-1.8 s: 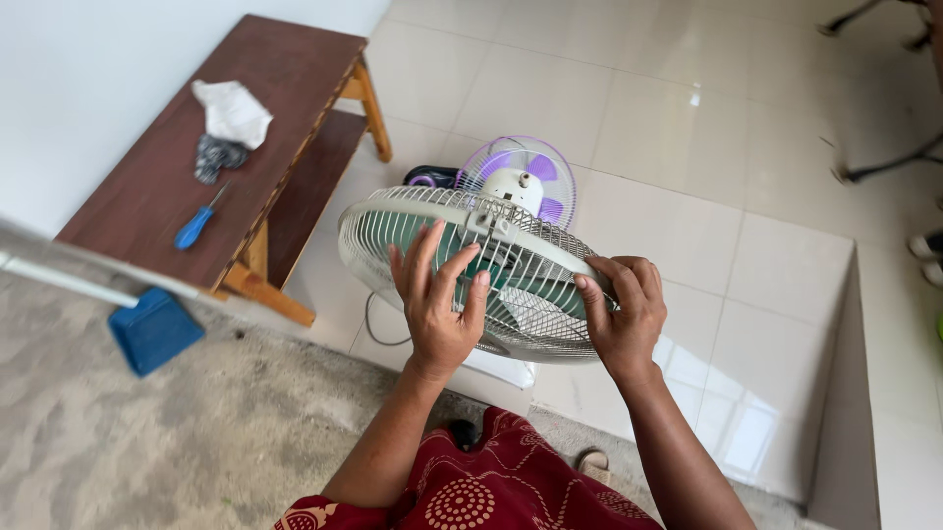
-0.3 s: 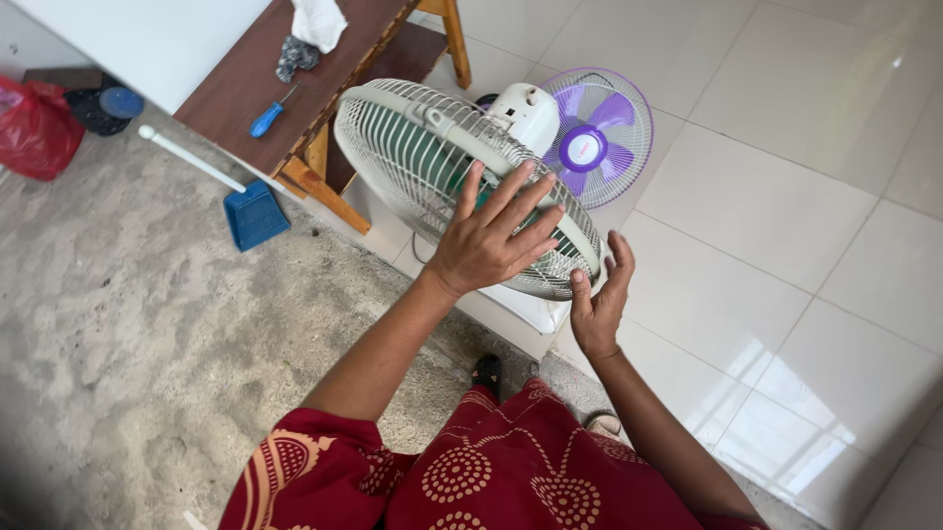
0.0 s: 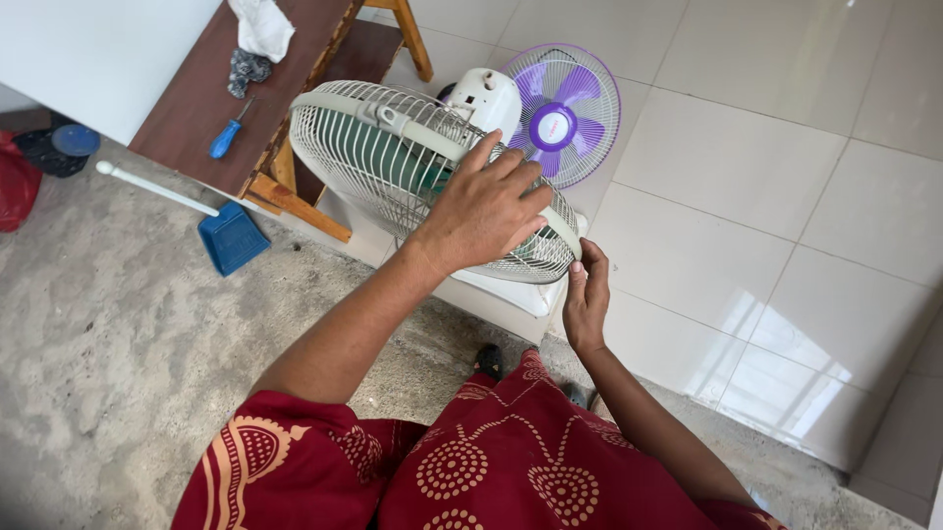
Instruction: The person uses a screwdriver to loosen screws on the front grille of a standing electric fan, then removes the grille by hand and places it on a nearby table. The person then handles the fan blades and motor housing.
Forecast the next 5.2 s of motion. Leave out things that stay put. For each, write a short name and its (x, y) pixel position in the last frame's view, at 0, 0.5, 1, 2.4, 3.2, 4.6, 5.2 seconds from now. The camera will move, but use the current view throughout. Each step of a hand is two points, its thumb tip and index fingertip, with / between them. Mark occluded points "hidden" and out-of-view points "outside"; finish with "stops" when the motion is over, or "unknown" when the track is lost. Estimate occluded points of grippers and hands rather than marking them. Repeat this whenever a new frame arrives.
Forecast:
white standing fan with green blades: (436, 184) (436, 186) (433, 189) (426, 186) (422, 197) (445, 193) (434, 191)
left hand: (542, 226)/(540, 197) (550, 235)/(558, 200) (543, 221)/(552, 200) (506, 189)/(507, 170) (370, 120)/(366, 116) (420, 189)/(398, 176) (477, 287)/(457, 271)
right hand: (574, 261)/(581, 240) (571, 284)/(556, 282) (566, 286)/(548, 282) (565, 280)/(554, 281) (571, 276)/(555, 277) (572, 278)/(562, 277) (569, 278)/(563, 278)

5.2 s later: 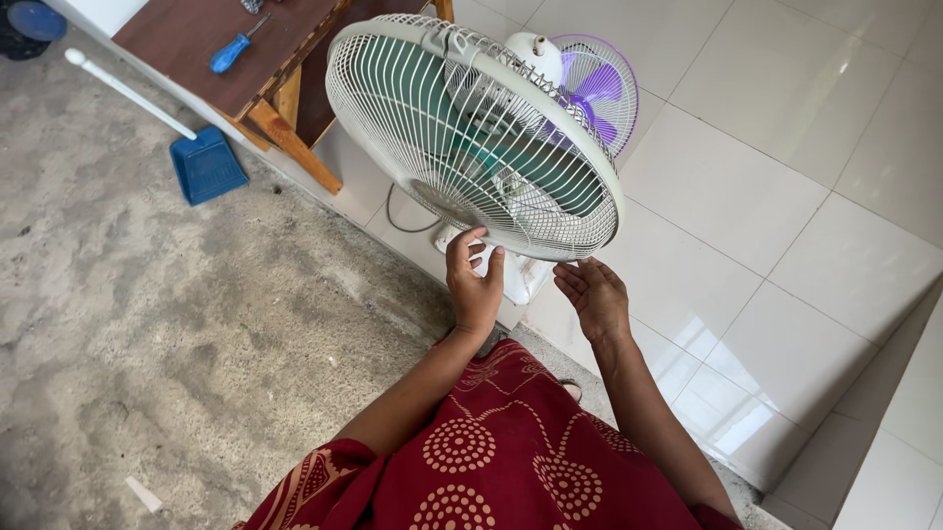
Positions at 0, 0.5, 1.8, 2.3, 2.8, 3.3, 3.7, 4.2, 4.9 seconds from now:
left hand: (501, 248)/(484, 228) (557, 259)/(537, 232) (550, 241)/(558, 232) (541, 225)/(558, 210) (538, 215)/(553, 195) (534, 224)/(557, 202) (538, 226)/(554, 209) (530, 180)/(512, 165) (531, 170)/(530, 172)
right hand: (585, 259)/(576, 258) (561, 271)/(551, 274) (591, 228)/(597, 218) (603, 225)/(602, 222) (578, 173)/(592, 166) (609, 138)/(602, 150) (560, 169)/(577, 166) (564, 167)/(575, 171) (569, 165)/(578, 171)

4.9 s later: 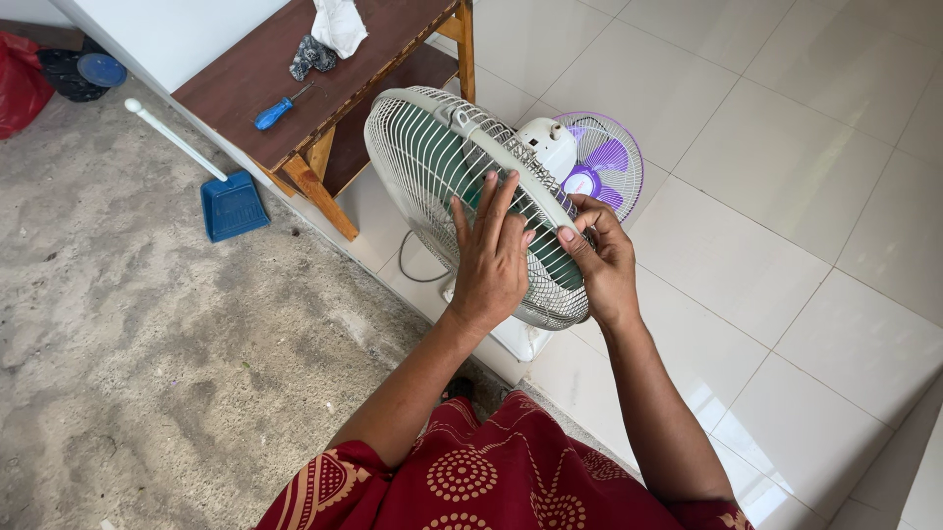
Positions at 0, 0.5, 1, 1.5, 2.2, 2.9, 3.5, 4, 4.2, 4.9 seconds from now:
white standing fan with green blades: (480, 206) (482, 210) (496, 227) (506, 239) (507, 242) (512, 246) (521, 244) stops
left hand: (527, 231)/(526, 233) (527, 238)/(523, 235) (497, 238)/(488, 212) (474, 192)/(456, 186) (471, 200)/(459, 196) (429, 197)/(420, 174) (436, 162)/(423, 159) (432, 170)/(419, 166) stops
right hand: (561, 229)/(570, 235) (559, 228)/(569, 233) (502, 185)/(515, 151) (474, 163)/(492, 144) (438, 152)/(463, 128) (440, 140)/(459, 134) (441, 157)/(470, 133) (428, 135)/(459, 130) (430, 133)/(454, 127) (409, 125)/(436, 116)

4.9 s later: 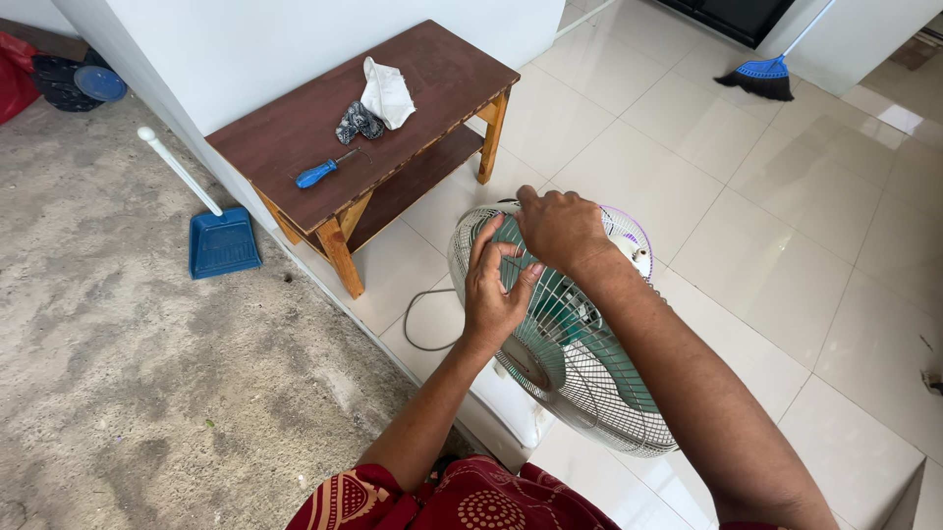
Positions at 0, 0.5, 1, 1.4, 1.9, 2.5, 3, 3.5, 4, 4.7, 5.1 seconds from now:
blue-handled screwdriver: (324, 169) (324, 169) (324, 169) (324, 169) (324, 169) (333, 170) (339, 177) (336, 170) (357, 164) (636, 316) (688, 332)
white standing fan with green blades: (567, 324) (571, 327) (572, 325) (588, 327) (588, 327) (588, 327) (588, 327) (588, 327) (588, 327) (572, 308) (563, 307)
left hand: (540, 265)/(518, 254) (538, 266)/(516, 249) (516, 262)/(502, 239) (462, 274)/(460, 256) (353, 241)/(362, 232) (330, 196)/(318, 177) (339, 199)/(334, 195) (333, 204)/(334, 198) (316, 180)/(324, 184) (559, 249)/(558, 222) (593, 296)/(586, 225)
right hand: (514, 216)/(535, 208) (518, 220)/(540, 214) (507, 238)/(520, 224) (473, 253)/(476, 246) (362, 240)/(362, 233) (336, 204)/(344, 194) (353, 208)/(364, 205) (326, 184)/(343, 185) (346, 181)/(350, 191) (637, 348)/(649, 330) (699, 364)/(710, 349)

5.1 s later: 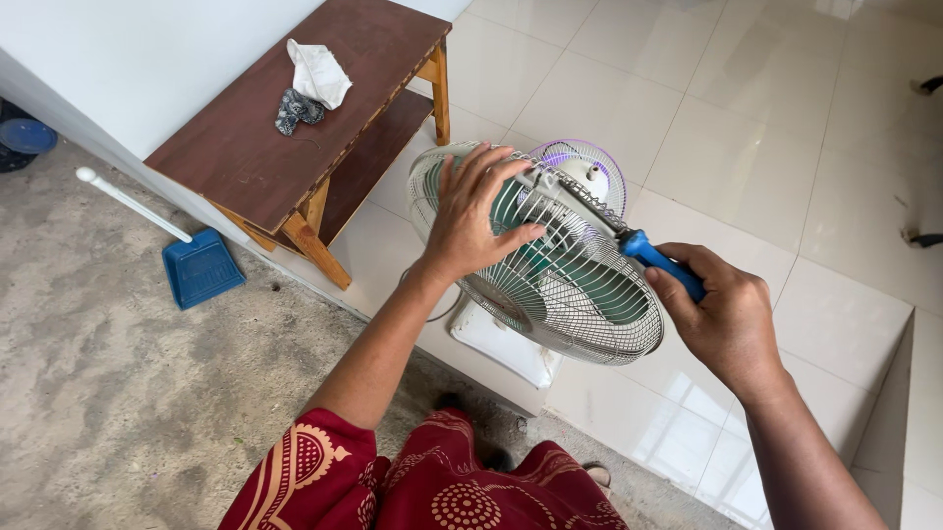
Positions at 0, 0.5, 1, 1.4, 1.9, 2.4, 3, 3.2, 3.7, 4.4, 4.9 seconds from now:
blue-handled screwdriver: (637, 246) (630, 243) (636, 248) (637, 243) (636, 250) (607, 269) (454, 288) (386, 284) (284, 233) (278, 187) (266, 179)
white standing fan with green blades: (536, 253) (535, 264) (540, 270) (541, 270) (539, 270) (530, 261) (562, 275) stops
left hand: (543, 233)/(521, 164) (526, 264)/(521, 172) (527, 268)/(527, 180) (527, 271)/(527, 181) (526, 273)/(529, 183) (525, 263)/(511, 185) (420, 260)/(414, 233) (352, 256)/(347, 234) (246, 215)/(258, 212) (239, 181)/(263, 184) (248, 165)/(262, 163)
right hand: (651, 273)/(661, 258) (642, 269)/(654, 235) (635, 267)/(664, 246) (645, 254)/(662, 244) (631, 270)/(663, 243) (595, 287)/(625, 261) (445, 312)/(460, 279) (369, 302)/(381, 273) (264, 230)/(274, 230) (268, 203)/(282, 184) (269, 193)/(286, 177)

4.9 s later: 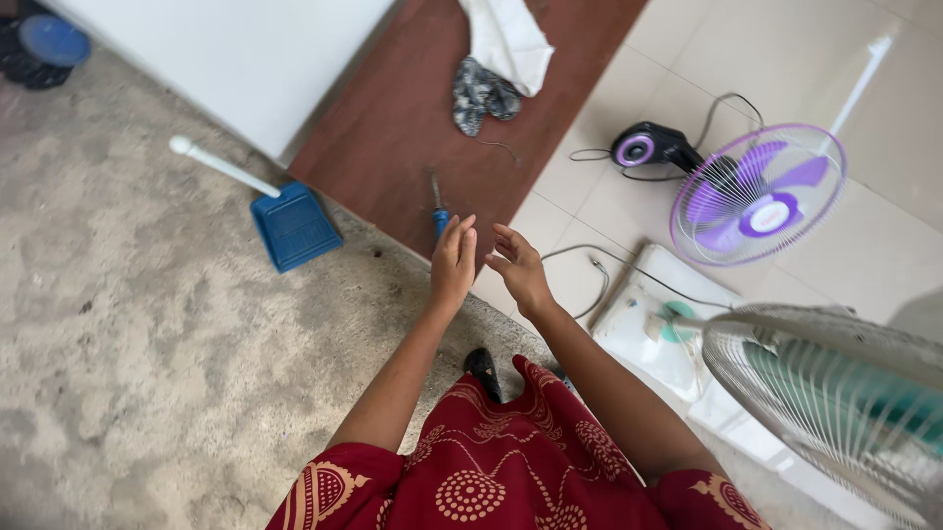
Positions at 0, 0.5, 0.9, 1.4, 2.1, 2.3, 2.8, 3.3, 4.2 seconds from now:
white standing fan with green blades: (840, 405) (840, 405) (840, 405) (907, 390) (914, 397) (909, 399) (905, 401) (870, 386) (890, 389)
left hand: (471, 231)/(474, 217) (688, 302)/(698, 278) (833, 397)/(867, 353) outside outside outside outside outside outside
right hand: (487, 259)/(496, 227) (658, 337)/(663, 319) (778, 420)/(777, 414) outside outside outside outside outside outside

